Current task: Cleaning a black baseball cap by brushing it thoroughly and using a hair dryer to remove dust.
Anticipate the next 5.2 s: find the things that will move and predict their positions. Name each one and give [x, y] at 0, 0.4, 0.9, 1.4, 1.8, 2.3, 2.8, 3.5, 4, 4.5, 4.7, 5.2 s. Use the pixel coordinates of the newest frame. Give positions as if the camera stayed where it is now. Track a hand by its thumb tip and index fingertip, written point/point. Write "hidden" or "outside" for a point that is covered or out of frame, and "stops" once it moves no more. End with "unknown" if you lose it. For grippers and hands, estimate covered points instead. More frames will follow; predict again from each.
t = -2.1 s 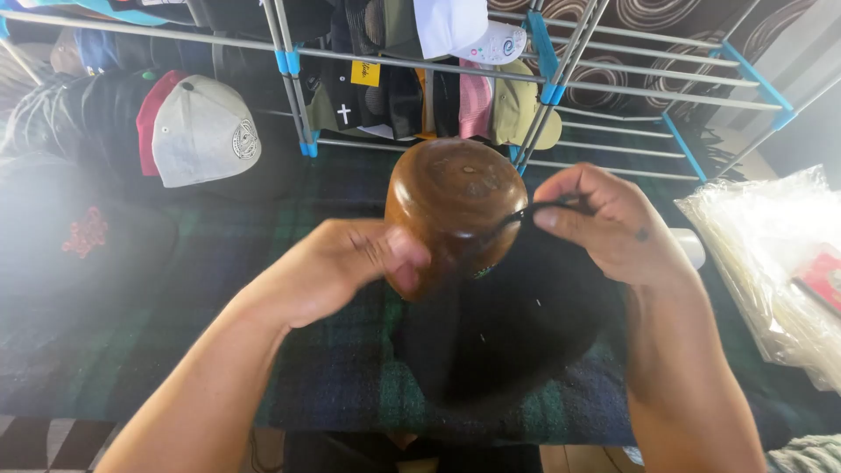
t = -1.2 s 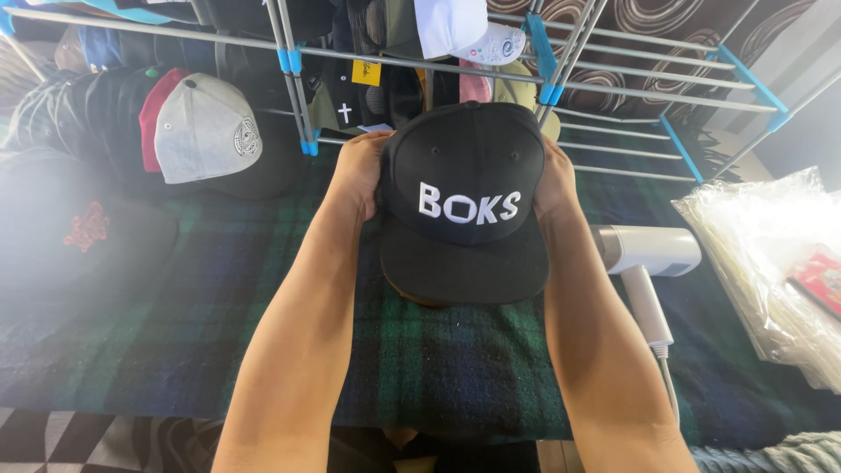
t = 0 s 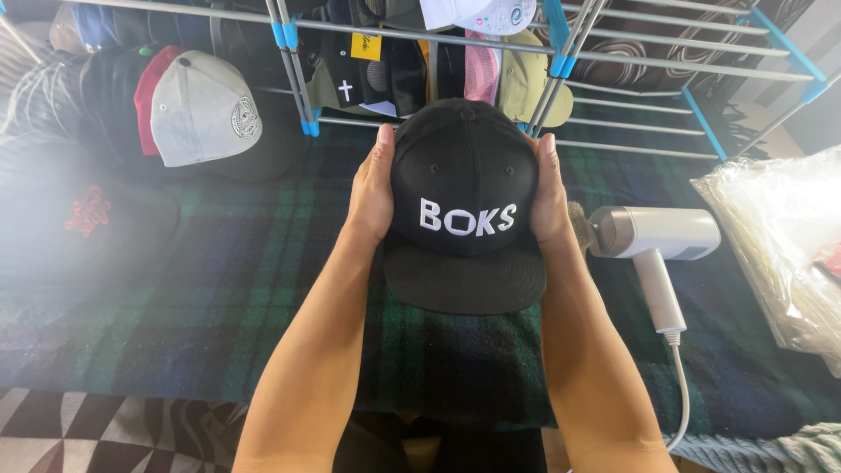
wooden cleaning brush: hidden hidden hidden [580, 245] [580, 245] [580, 245] [615, 194] [320, 125] [354, 165] [349, 206] [357, 220] [405, 154]
left hand: [388, 128]/[408, 126] [382, 225]/[370, 205] [361, 189]/[350, 164] [386, 125]/[412, 145] [387, 124]/[413, 145] [381, 219]/[374, 211] [399, 329]/[410, 312] [327, 172]/[344, 166] [352, 190]/[355, 177] [359, 238]/[342, 210] [363, 241]/[354, 219] [392, 190]/[399, 165]
right hand: [547, 121]/[496, 126] [541, 213]/[550, 195] [549, 188]/[553, 165] [544, 134]/[496, 143] [545, 131]/[495, 143] [574, 216]/[593, 222] [627, 252]/[634, 236] [559, 207]/[545, 199] [541, 190]/[539, 167] [538, 197]/[529, 177] stops

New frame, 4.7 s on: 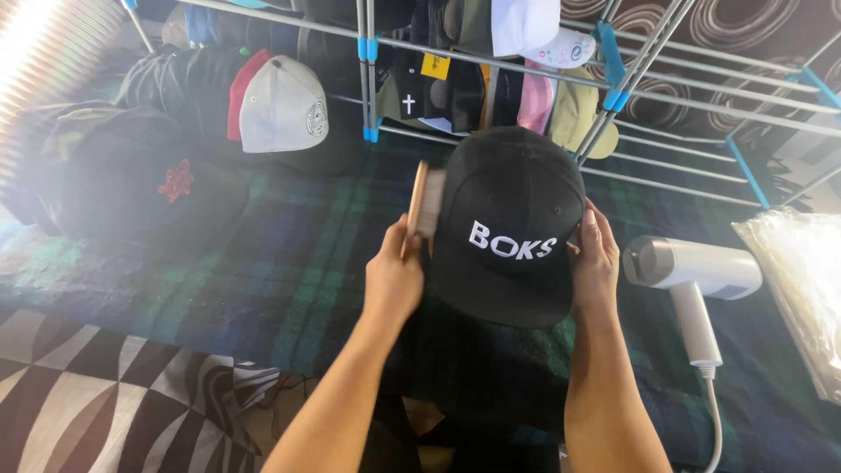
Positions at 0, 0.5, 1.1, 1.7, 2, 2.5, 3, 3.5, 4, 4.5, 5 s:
wooden cleaning brush: [420, 213] [489, 149] [412, 223] [408, 210] [536, 176] [447, 148] [440, 153] [414, 227] [420, 266] [520, 208] [616, 188]
left hand: [416, 237]/[409, 217] [459, 187]/[468, 166] [405, 242]/[398, 224] [394, 239]/[392, 219] [501, 198]/[511, 167] [420, 174]/[426, 153] [411, 174]/[419, 169] [405, 257]/[399, 238] [460, 306]/[444, 294] [439, 255]/[424, 233] [445, 264]/[434, 239]
right hand: [587, 217]/[578, 199] [583, 214]/[575, 196] [583, 215]/[574, 201] [586, 218]/[573, 204] [580, 217]/[570, 204] [582, 220]/[574, 210] [580, 220]/[570, 212] [580, 216]/[568, 212] [465, 366]/[461, 303] [545, 255]/[544, 213] [627, 230]/[620, 208]

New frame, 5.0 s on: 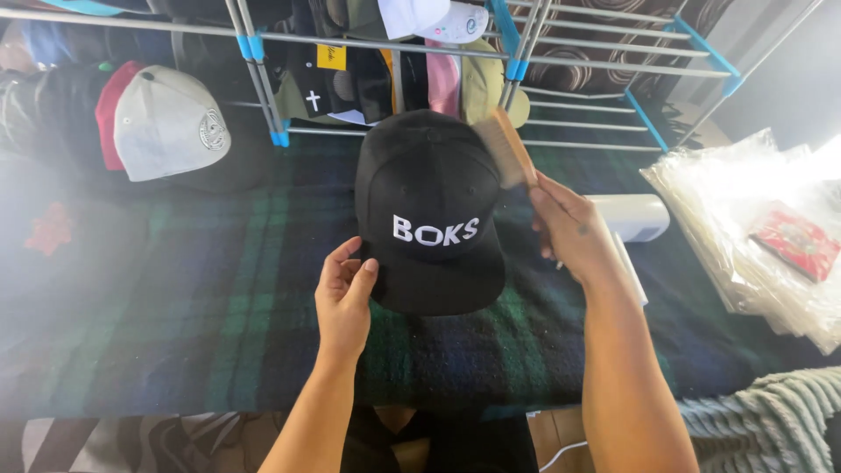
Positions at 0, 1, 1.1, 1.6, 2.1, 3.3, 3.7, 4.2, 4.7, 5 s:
wooden cleaning brush: [514, 162] [535, 165] [472, 166] [471, 178] [387, 264] [468, 267] [579, 212] [577, 199] [578, 224] [515, 244]
left hand: [375, 263]/[360, 240] [373, 264]/[358, 241] [372, 266]/[359, 241] [367, 266]/[354, 243] [354, 270]/[362, 261] [346, 272]/[366, 257] [358, 265]/[377, 270] [352, 274]/[372, 261] stops
right hand: [540, 198]/[532, 178] [556, 208]/[559, 181] [507, 200]/[505, 169] [508, 228]/[503, 199] [428, 286]/[414, 271] [510, 271]/[507, 259] [594, 242]/[606, 215] [592, 230]/[599, 205] [589, 243]/[577, 236] [519, 259]/[518, 248]

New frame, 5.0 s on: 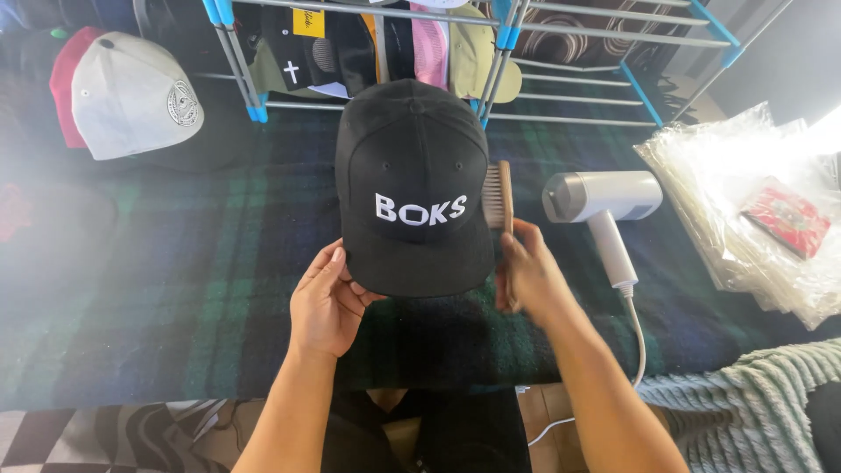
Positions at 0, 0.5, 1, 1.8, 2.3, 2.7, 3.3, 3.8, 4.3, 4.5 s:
black BOKS baseball cap: [415, 189] [410, 189] [410, 189] [411, 193] [411, 196] [414, 194] [403, 199] [406, 196] [400, 200] [398, 202]
wooden cleaning brush: [502, 221] [536, 128] [462, 139] [521, 146] [501, 140] [503, 174] [380, 158] [362, 237] [383, 244] [422, 274]
left hand: [334, 258]/[352, 243] [336, 257]/[350, 242] [336, 259]/[349, 242] [334, 257]/[344, 242] [335, 256]/[348, 242] [340, 255]/[350, 238] [333, 256]/[346, 241] [290, 252]/[340, 251] [286, 251]/[338, 252] [293, 249]/[344, 247]
right hand: [506, 236]/[506, 225] [559, 178]/[560, 146] [510, 187]/[505, 151] [538, 187]/[543, 160] [520, 170]/[516, 147] [520, 185]/[520, 168] [400, 239]/[376, 212] [394, 259]/[373, 229] [428, 271]/[405, 239] [467, 304]/[447, 268]

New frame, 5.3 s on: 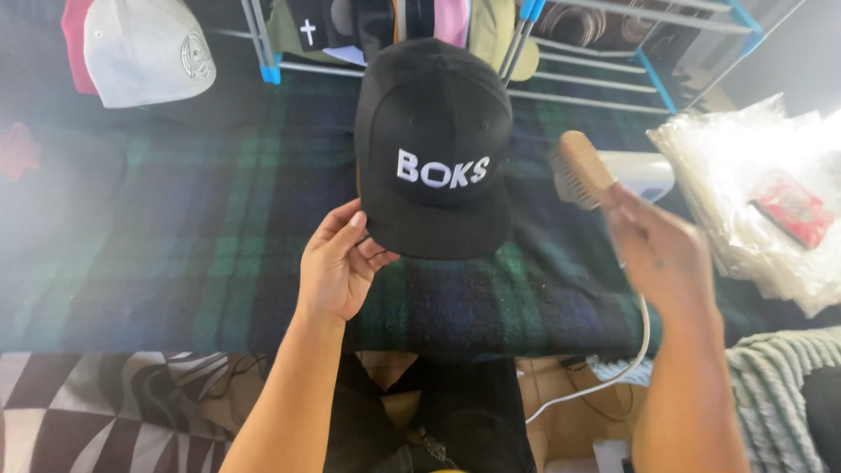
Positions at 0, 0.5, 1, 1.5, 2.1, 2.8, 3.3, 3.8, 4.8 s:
black BOKS baseball cap: [434, 150] [444, 149] [451, 150] [433, 153] [419, 142] [407, 152] [407, 152] [434, 155] [436, 152]
wooden cleaning brush: [591, 181] [540, 207] [530, 215] [491, 228] [377, 135] [353, 150] [326, 94] [318, 158] [368, 51]
left hand: [361, 217]/[365, 203] [361, 217]/[367, 203] [355, 219]/[363, 205] [361, 226]/[371, 209] [304, 221]/[365, 217] [333, 236]/[345, 220] [320, 123]/[307, 93] [315, 167]/[308, 152] [348, 81]/[334, 82]
right hand: [618, 219]/[616, 195] [573, 246]/[560, 223] [562, 237]/[549, 215] [530, 268]/[516, 234] [427, 180]/[414, 131] [403, 186]/[381, 139] [455, 203]/[460, 183] [516, 163]/[517, 158] [515, 158]/[511, 156]

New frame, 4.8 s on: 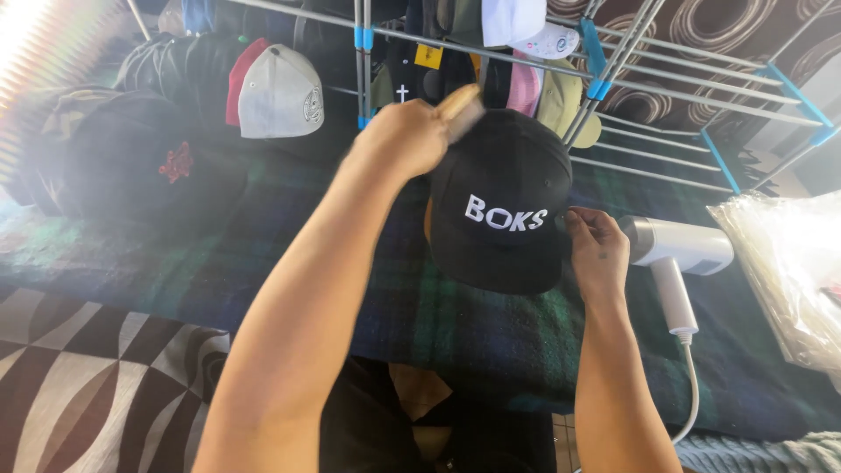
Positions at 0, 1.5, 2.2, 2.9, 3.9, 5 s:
wooden cleaning brush: [455, 114] [527, 151] [461, 231] [483, 285] [626, 209] [576, 239]
left hand: [435, 136]/[423, 135] [496, 238]/[447, 205] [384, 254]/[435, 243] [364, 254]/[438, 236] [433, 261]/[439, 239] [435, 261]/[441, 239]
right hand: [571, 215]/[568, 212] [548, 231]/[552, 178] [494, 251]/[484, 228] [521, 299]/[501, 267] [629, 244]/[639, 224] [586, 250]/[577, 244]

